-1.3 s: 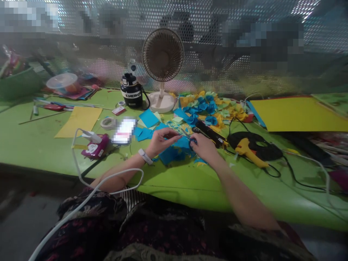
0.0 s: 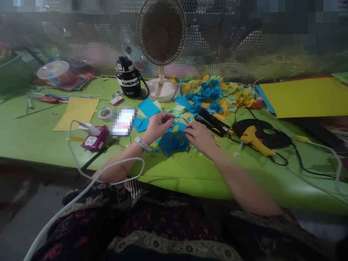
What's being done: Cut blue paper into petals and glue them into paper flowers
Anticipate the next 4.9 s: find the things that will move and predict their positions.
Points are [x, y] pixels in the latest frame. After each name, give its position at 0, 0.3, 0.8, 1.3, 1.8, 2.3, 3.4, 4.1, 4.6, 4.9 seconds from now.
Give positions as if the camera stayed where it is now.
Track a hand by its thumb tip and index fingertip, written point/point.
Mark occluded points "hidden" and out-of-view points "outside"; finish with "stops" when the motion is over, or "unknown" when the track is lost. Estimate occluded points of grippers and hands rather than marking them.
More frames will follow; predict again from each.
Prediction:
yellow hot glue gun: [254, 140] [254, 140] [254, 140] [254, 140] [254, 140] [254, 140] [254, 140] [253, 138] [277, 127] [228, 131]
blue paper flower: [182, 128] [182, 129] [176, 143] [182, 131] [182, 128] [183, 126] [174, 115] [174, 122] [171, 127] [169, 127]
left hand: [173, 120]/[174, 119] [179, 130]/[174, 132] [170, 144]/[175, 145] [171, 132]/[179, 132] [176, 125]/[178, 119] [182, 131]/[179, 129] [175, 119]/[171, 118] [173, 128]/[170, 127] [171, 132]/[168, 131] [171, 131]/[167, 133]
right hand: [184, 133]/[181, 133] [185, 132]/[182, 132] [205, 119]/[202, 119] [188, 137]/[183, 132] [188, 132]/[185, 132] [188, 130]/[187, 130] [240, 111]/[241, 108] [248, 144]/[251, 138] [258, 133]/[261, 131] [215, 138]/[213, 137]

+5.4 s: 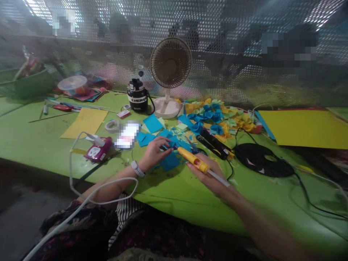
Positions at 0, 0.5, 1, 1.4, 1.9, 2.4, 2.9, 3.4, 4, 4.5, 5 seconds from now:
yellow hot glue gun: [193, 159] [193, 158] [194, 157] [193, 158] [193, 158] [194, 159] [193, 159] [193, 160] [196, 161] [253, 151] [250, 162]
right hand: [189, 163]/[196, 168] [187, 163]/[196, 169] [188, 163]/[196, 168] [188, 163]/[197, 169] [188, 163]/[199, 170] [187, 163]/[199, 170] [187, 164]/[199, 170] [187, 165]/[199, 172] [189, 162]/[196, 166] [240, 153]/[248, 153] [251, 157]/[253, 153]

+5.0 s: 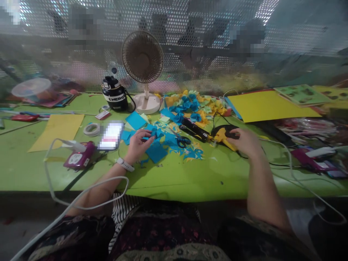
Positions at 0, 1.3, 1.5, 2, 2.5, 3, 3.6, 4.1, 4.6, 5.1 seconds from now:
blue paper flower: [155, 134] [151, 132] [154, 137] [164, 141] [163, 141] [164, 142] stops
left hand: [155, 137]/[153, 138] [152, 132]/[150, 134] [157, 134]/[154, 136] [161, 142]/[156, 138] [162, 143]/[156, 139] [161, 143]/[156, 139] [162, 145]/[157, 140] [162, 144]/[158, 140] [162, 145]/[163, 144] [162, 146]/[164, 146]
right hand: [225, 136]/[226, 132] [172, 143]/[171, 144] [170, 142]/[170, 144] [166, 143]/[167, 144] [165, 144]/[165, 146] [165, 145]/[166, 147] [166, 147]/[164, 146] [167, 144]/[165, 144] [169, 141]/[169, 144] [169, 143]/[169, 146]

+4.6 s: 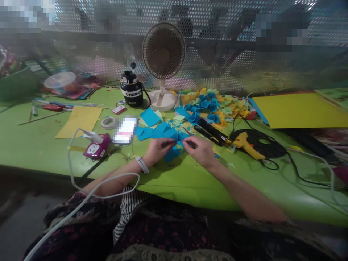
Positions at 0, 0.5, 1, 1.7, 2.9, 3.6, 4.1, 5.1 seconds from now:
right hand: [183, 141]/[182, 144] [183, 143]/[182, 146] [183, 143]/[182, 146] [183, 145]/[182, 142] [187, 140]/[186, 134] [182, 142]/[181, 136] [180, 143]/[180, 137] [181, 142]/[179, 139]

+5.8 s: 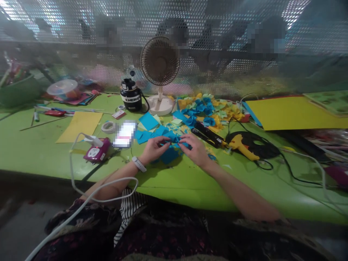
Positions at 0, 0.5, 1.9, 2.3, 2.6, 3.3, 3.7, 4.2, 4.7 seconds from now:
blue paper flower: [176, 142] [175, 142] [181, 137] [200, 117] hidden hidden hidden hidden hidden
left hand: [171, 143]/[171, 141] [171, 143]/[170, 142] [163, 136]/[163, 132] [164, 137]/[165, 133] [161, 132]/[161, 130] [165, 141]/[167, 139] [177, 160]/[183, 157] stops
right hand: [179, 144]/[178, 144] [178, 145]/[175, 145] [185, 140]/[179, 138] [202, 116]/[203, 115] [176, 139]/[174, 135] [155, 137]/[153, 135] [148, 142]/[146, 136] [168, 133]/[168, 128] [166, 140]/[167, 135]

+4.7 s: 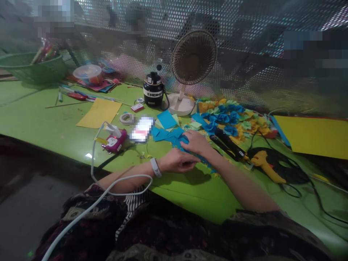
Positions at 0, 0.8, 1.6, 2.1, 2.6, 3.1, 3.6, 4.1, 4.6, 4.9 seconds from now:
blue paper square: [182, 139] [191, 150] [195, 153] [194, 153] [194, 153] [195, 154] [194, 154] [196, 152] [196, 152] [192, 152]
left hand: [194, 165]/[200, 164] [189, 142]/[192, 144] [196, 158]/[199, 148] [196, 158]/[199, 147] [196, 159]/[199, 148] [196, 159]/[199, 147] [197, 159]/[199, 147] [198, 158]/[192, 160] [197, 153]/[191, 156] [198, 160]/[192, 160]
right hand: [181, 141]/[183, 137] [197, 158]/[191, 156] [198, 155]/[201, 158] [198, 156]/[201, 158] [198, 156]/[202, 158] [198, 156]/[201, 158] [201, 153]/[204, 156] [197, 157]/[199, 160] [201, 155]/[204, 161] [198, 157]/[202, 162]

